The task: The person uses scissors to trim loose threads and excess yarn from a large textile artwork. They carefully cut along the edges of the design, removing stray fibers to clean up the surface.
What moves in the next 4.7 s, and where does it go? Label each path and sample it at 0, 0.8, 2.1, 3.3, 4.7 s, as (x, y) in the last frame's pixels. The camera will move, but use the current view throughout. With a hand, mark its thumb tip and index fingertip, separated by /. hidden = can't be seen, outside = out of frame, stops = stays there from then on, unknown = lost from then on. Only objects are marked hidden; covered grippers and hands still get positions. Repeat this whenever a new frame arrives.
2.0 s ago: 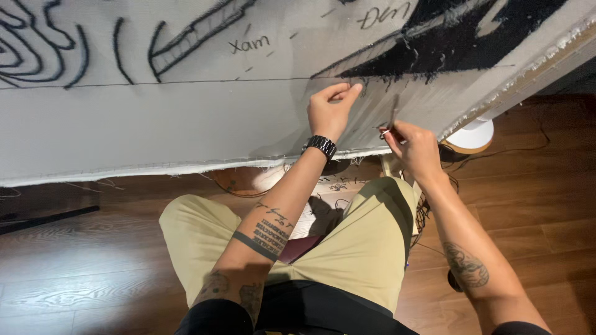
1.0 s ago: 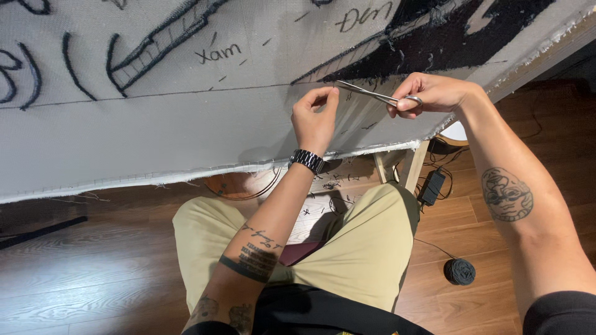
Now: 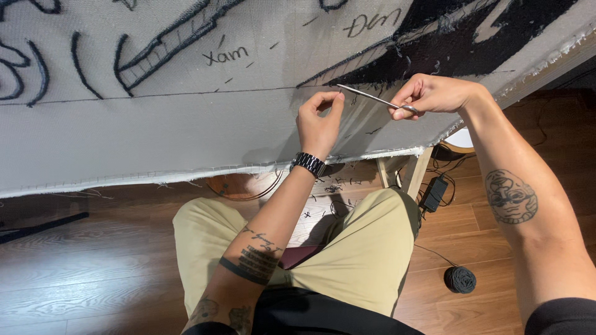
small metal scissors: (378, 99) (377, 102) (368, 101) (395, 100) (392, 100)
left hand: (341, 97)/(341, 96) (332, 95)/(330, 92) (329, 95)/(328, 90) (348, 94)/(350, 95) (346, 96)/(348, 94)
right hand: (393, 119)/(395, 121) (394, 119)/(391, 121) (386, 120)/(384, 118) (412, 116)/(414, 124) (410, 116)/(411, 123)

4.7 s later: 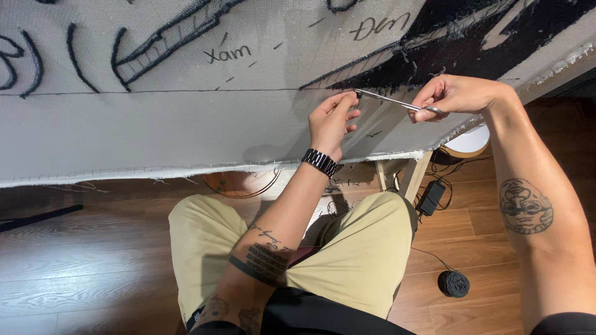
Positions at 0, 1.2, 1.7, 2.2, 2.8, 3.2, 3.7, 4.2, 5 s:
small metal scissors: (399, 102) (415, 106) (409, 103) (405, 104) (425, 105) (421, 104) (421, 107) (422, 103) (418, 105)
left hand: (353, 96)/(354, 94) (362, 104)/(361, 103) (363, 108)/(362, 109) (362, 110)/(361, 110) (376, 101)/(368, 94) (372, 101)/(373, 98) (371, 104)/(373, 102) (369, 100)/(372, 100) (369, 106)/(370, 107)
right hand: (417, 120)/(417, 127) (431, 124)/(437, 131) (425, 121)/(428, 128) (421, 124)/(442, 125) (445, 124)/(451, 133) (436, 123)/(444, 129) (437, 126)/(452, 130) (437, 121)/(445, 128) (433, 126)/(457, 124)

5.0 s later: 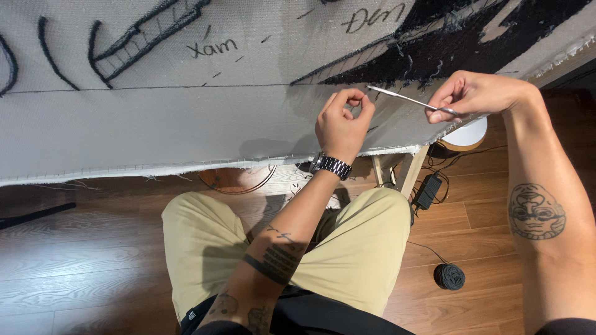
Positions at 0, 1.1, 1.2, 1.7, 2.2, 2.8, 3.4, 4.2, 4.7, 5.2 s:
small metal scissors: (414, 100) (402, 99) (410, 96) (424, 102) (427, 99) (425, 97) (418, 95) (415, 95) (435, 101) (441, 100)
left hand: (364, 102)/(365, 103) (351, 101)/(351, 93) (355, 99)/(355, 97) (372, 85)/(371, 90) (380, 83)/(378, 90) (371, 84)/(375, 86) (371, 88)/(373, 89) (370, 88)/(372, 91) (365, 109)/(351, 139) (366, 84)/(365, 84)
right hand: (430, 122)/(455, 120) (421, 119)/(425, 125) (429, 116)/(426, 123) (443, 123)/(441, 131) (443, 119)/(446, 127) (441, 116)/(449, 125) (432, 114)/(447, 119) (430, 114)/(451, 116) (453, 121)/(460, 128) (461, 121)/(456, 129)

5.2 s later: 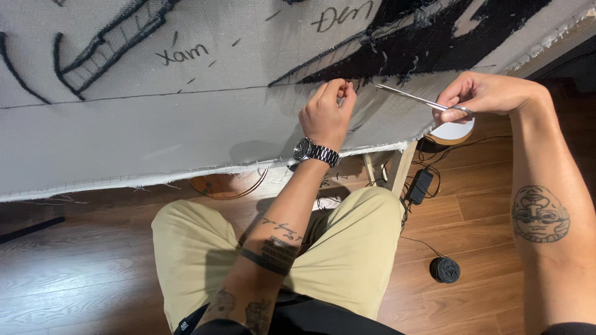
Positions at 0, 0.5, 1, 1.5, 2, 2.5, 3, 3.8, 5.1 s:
small metal scissors: (423, 100) (419, 107) (413, 99) (406, 95) (406, 96) (418, 98) (420, 97) (411, 97) (415, 102)
left hand: (348, 88)/(347, 88) (353, 109)/(341, 104) (363, 95)/(361, 95) (363, 96)/(362, 97) (362, 96)/(363, 98) (364, 96)/(360, 96) (358, 89)/(356, 93) (357, 90)/(358, 89) (360, 102)/(359, 99)
right hand: (443, 121)/(439, 129) (436, 126)/(441, 133) (429, 118)/(451, 121) (424, 114)/(445, 115) (421, 115)/(448, 112) (435, 118)/(437, 126) (440, 118)/(439, 125) (427, 117)/(435, 125) (431, 121)/(443, 127)

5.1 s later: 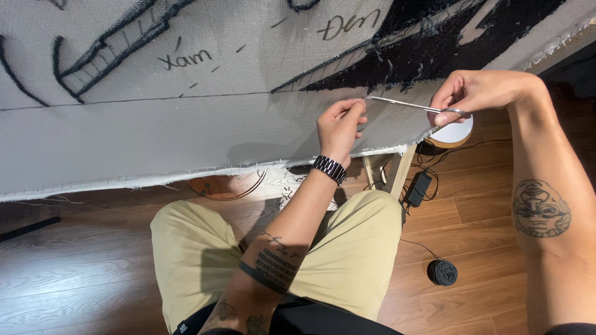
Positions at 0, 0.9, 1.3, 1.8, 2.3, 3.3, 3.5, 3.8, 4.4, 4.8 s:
small metal scissors: (419, 106) (424, 95) (420, 94) (420, 95) (423, 95) (420, 95) (420, 95) (424, 95) (422, 96) (428, 100)
left hand: (364, 105)/(363, 102) (375, 90)/(374, 94) (375, 91)/(373, 93) (376, 92)/(373, 92) (370, 95)/(370, 93) (373, 96)/(372, 93) (373, 96)/(372, 94) (373, 96)/(371, 94) (374, 95)/(371, 95) (371, 107)/(370, 107)
right hand: (436, 126)/(447, 132) (441, 113)/(450, 122) (439, 114)/(448, 122) (439, 115)/(448, 122) (442, 113)/(447, 124) (436, 115)/(446, 121) (435, 114)/(447, 120) (438, 115)/(460, 116) (435, 115)/(455, 118) (445, 118)/(463, 122)

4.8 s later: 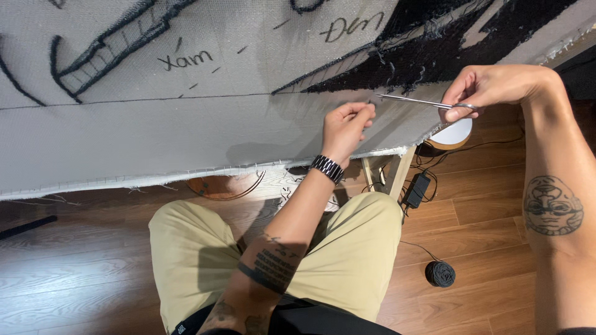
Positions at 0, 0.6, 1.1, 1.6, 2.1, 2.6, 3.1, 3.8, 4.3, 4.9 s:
small metal scissors: (429, 102) (453, 99) (443, 98) (438, 96) (437, 96) (444, 96) (438, 95) (435, 96) (445, 101) (463, 88)
left hand: (372, 109)/(372, 109) (392, 94)/(386, 97) (389, 90)/(391, 96) (387, 93)/(394, 95) (387, 93)/(394, 94) (386, 94)/(393, 95) (387, 94)/(393, 95) (387, 96)/(392, 96) (387, 104)/(391, 103) (402, 82)/(385, 78)
right hand: (447, 121)/(465, 125) (475, 120)/(472, 130) (462, 120)/(471, 129) (458, 118)/(462, 128) (456, 117)/(458, 127) (462, 115)/(481, 122) (455, 119)/(473, 124) (455, 118)/(459, 128) (466, 123)/(475, 130) (487, 116)/(472, 115)

